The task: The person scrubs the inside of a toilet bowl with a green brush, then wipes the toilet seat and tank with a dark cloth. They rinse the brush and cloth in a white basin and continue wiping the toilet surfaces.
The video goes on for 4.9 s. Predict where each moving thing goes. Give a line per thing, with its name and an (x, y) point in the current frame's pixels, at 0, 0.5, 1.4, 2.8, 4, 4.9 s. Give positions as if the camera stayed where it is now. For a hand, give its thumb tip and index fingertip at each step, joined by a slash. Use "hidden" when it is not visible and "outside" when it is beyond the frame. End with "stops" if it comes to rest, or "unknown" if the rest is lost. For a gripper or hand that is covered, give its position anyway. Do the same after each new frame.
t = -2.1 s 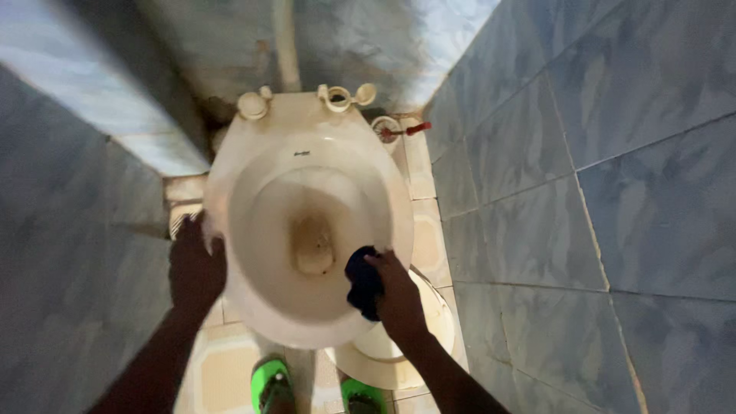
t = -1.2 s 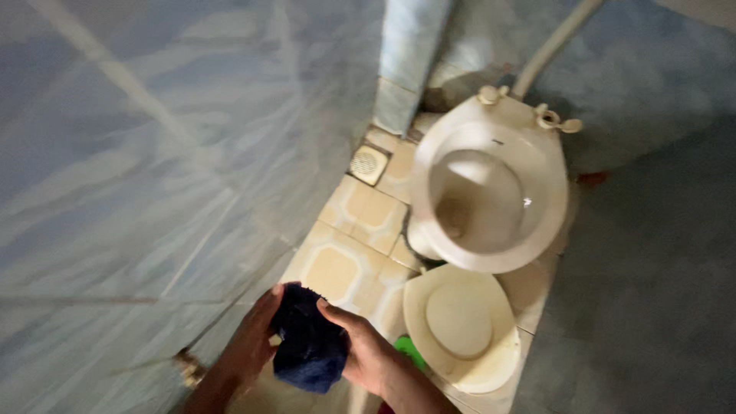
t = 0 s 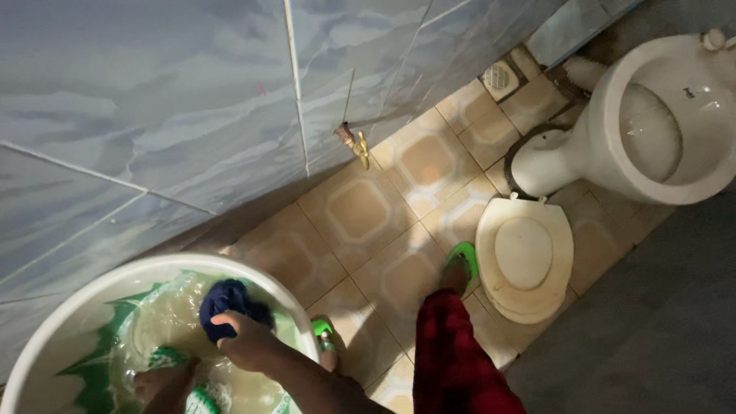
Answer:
dark blue cloth: (233, 308) (228, 326) hidden hidden hidden hidden
green scrub brush: (187, 383) (205, 387) (278, 288) (509, 177) (555, 207) (580, 177)
left hand: (195, 345)/(135, 375) (190, 355)/(181, 370) (257, 252)/(278, 239) (496, 78)/(479, 58) (504, 68)/(488, 55) (493, 70)/(471, 70)
right hand: (225, 347)/(220, 325) (219, 380)/(220, 358) (288, 282)/(284, 253) (496, 198)/(517, 162) (544, 217)/(554, 211) (559, 184)/(591, 166)

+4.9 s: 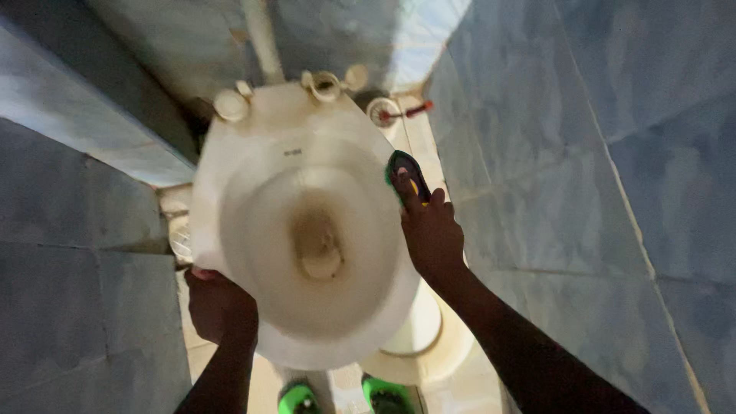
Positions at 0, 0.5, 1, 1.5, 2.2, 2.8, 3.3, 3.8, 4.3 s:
green scrub brush: (409, 187) (274, 153) (222, 164) (230, 164) (271, 101) (400, 201) (384, 190) (261, 277) (248, 186)
left hand: (198, 264)/(200, 265) (186, 227)/(199, 234) (191, 230)/(195, 233) (194, 231)/(204, 233) (190, 232)/(198, 234) (186, 229)/(195, 234) (191, 227)/(196, 235) (187, 229)/(201, 239) (189, 234)/(192, 231)
right hand: (403, 215)/(402, 169) (285, 182)/(285, 160) (257, 177)/(209, 152) (271, 181)/(222, 158) (290, 135)/(267, 84) (430, 213)/(383, 195) (408, 208)/(386, 188) (282, 299)/(256, 257) (270, 217)/(235, 167)

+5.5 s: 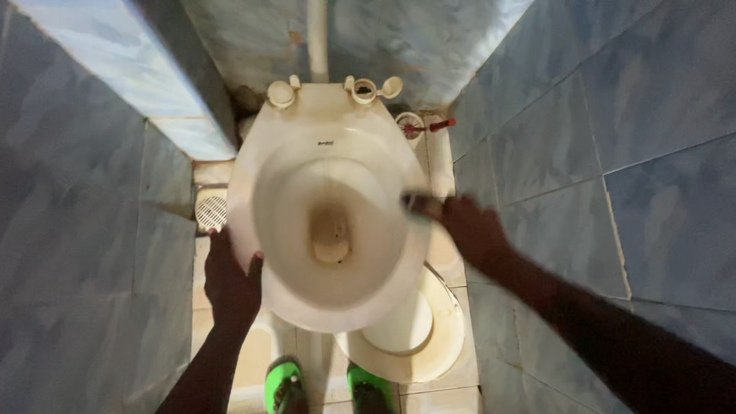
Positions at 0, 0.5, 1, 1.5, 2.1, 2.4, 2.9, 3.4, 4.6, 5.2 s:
green scrub brush: (430, 207) (319, 253) outside outside outside outside outside hidden hidden hidden
cream toilet seat ring: (400, 323) (400, 323) (400, 323) (400, 323) (400, 323) (400, 323) (400, 323) (400, 323) (404, 270) (402, 284)
left hand: (262, 253)/(221, 224) (265, 254)/(277, 246) (223, 402)/(227, 351) outside outside outside outside outside (355, 277)/(329, 255) (352, 282)/(324, 275)
right hand: (445, 226)/(411, 207) (339, 227)/(342, 223) (265, 385)/(259, 368) outside outside outside outside outside (431, 292)/(449, 288) (434, 303)/(450, 304)

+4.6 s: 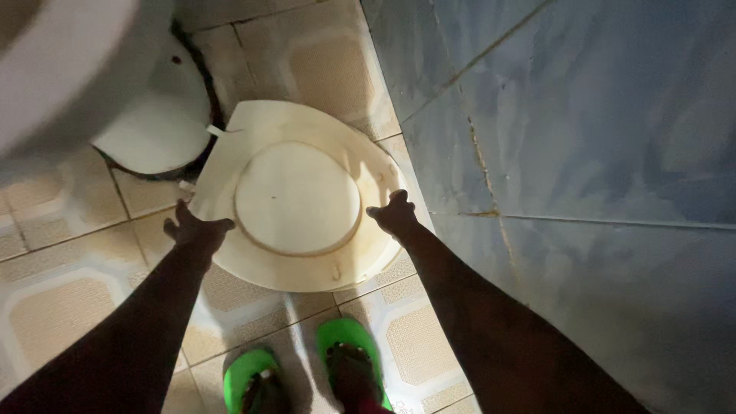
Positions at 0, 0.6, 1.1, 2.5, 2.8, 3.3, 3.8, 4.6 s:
cream toilet seat ring: (299, 197) (296, 225) (346, 305) outside outside outside (13, 222) (39, 159)
left hand: (234, 225)/(179, 203) (228, 237)/(184, 236) (254, 298)/(200, 269) outside outside outside outside unknown
right hand: (367, 211)/(396, 196) (369, 232)/(400, 221) (400, 280)/(419, 267) (239, 369)/(229, 317) (217, 304)/(227, 290) (161, 354)/outside (119, 343)/(230, 323) (249, 322)/(280, 333)

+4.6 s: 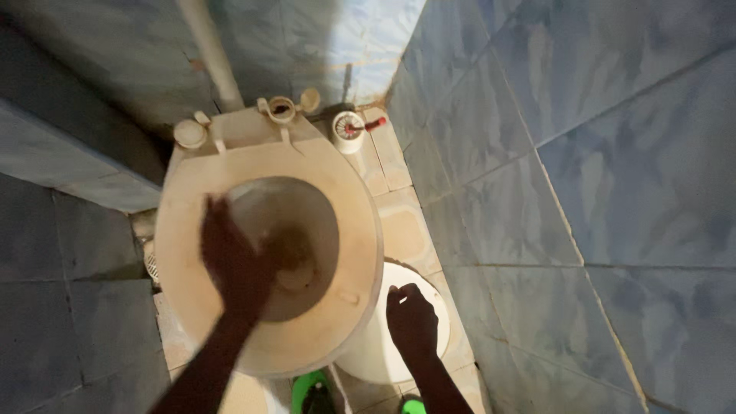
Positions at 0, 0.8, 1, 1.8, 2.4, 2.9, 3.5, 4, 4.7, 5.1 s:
white toilet lid: (385, 324) (385, 324) (385, 324) (382, 309) (403, 316) (485, 349) (358, 183) (186, 95) (146, 63) (148, 59)
left hand: (274, 249)/(223, 209) (393, 302)/(389, 278) (379, 296)/(374, 277) (370, 307)/(363, 287) (376, 311)/(374, 284) (438, 321)/(440, 272) (252, 185)/(253, 170) (40, 75)/(48, 80) outside/(5, 76) outside
right hand: (391, 292)/(399, 301) (439, 350)/(439, 351) (432, 350)/(437, 350) (431, 339)/(437, 345) (444, 341)/(446, 341) (495, 323)/(493, 306) (497, 118)/(478, 71) outside outside outside

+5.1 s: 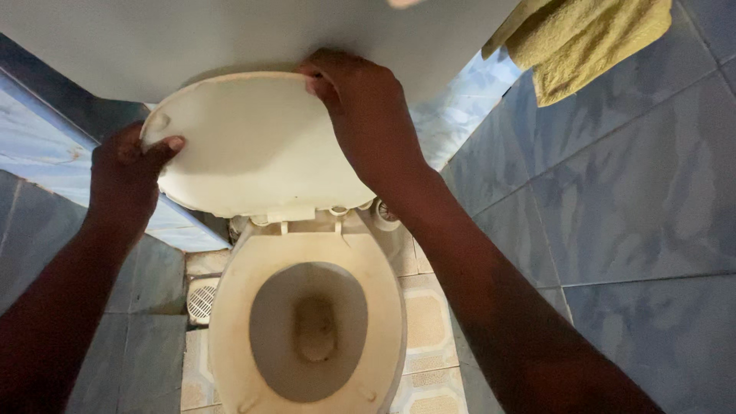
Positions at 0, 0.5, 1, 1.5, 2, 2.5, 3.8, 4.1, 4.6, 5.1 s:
cream toilet seat ring: (308, 330) (308, 330) (308, 330) (312, 332) (307, 329) (307, 328) (300, 339) (305, 358) stops
white toilet lid: (265, 145) (269, 155) (274, 159) (277, 164) (273, 150) (253, 146) (242, 174) (260, 194) stops
left hand: (175, 140)/(171, 141) (170, 130)/(157, 150) (168, 121)/(171, 141) (180, 141)/(171, 152) (169, 146)/(166, 156) (152, 160)/(156, 165) (172, 190)/(144, 170) (219, 242)/(165, 205) (255, 278)/(204, 225) (243, 262)/(210, 133)
right hand: (304, 84)/(300, 74) (336, 76)/(319, 58) (360, 102)/(366, 54) (399, 280)/(433, 264) (379, 296)/(414, 295) (367, 305)/(394, 262) (366, 301)/(388, 259) (365, 308)/(384, 268) (322, 322)/(344, 277) (320, 292)/(341, 213)

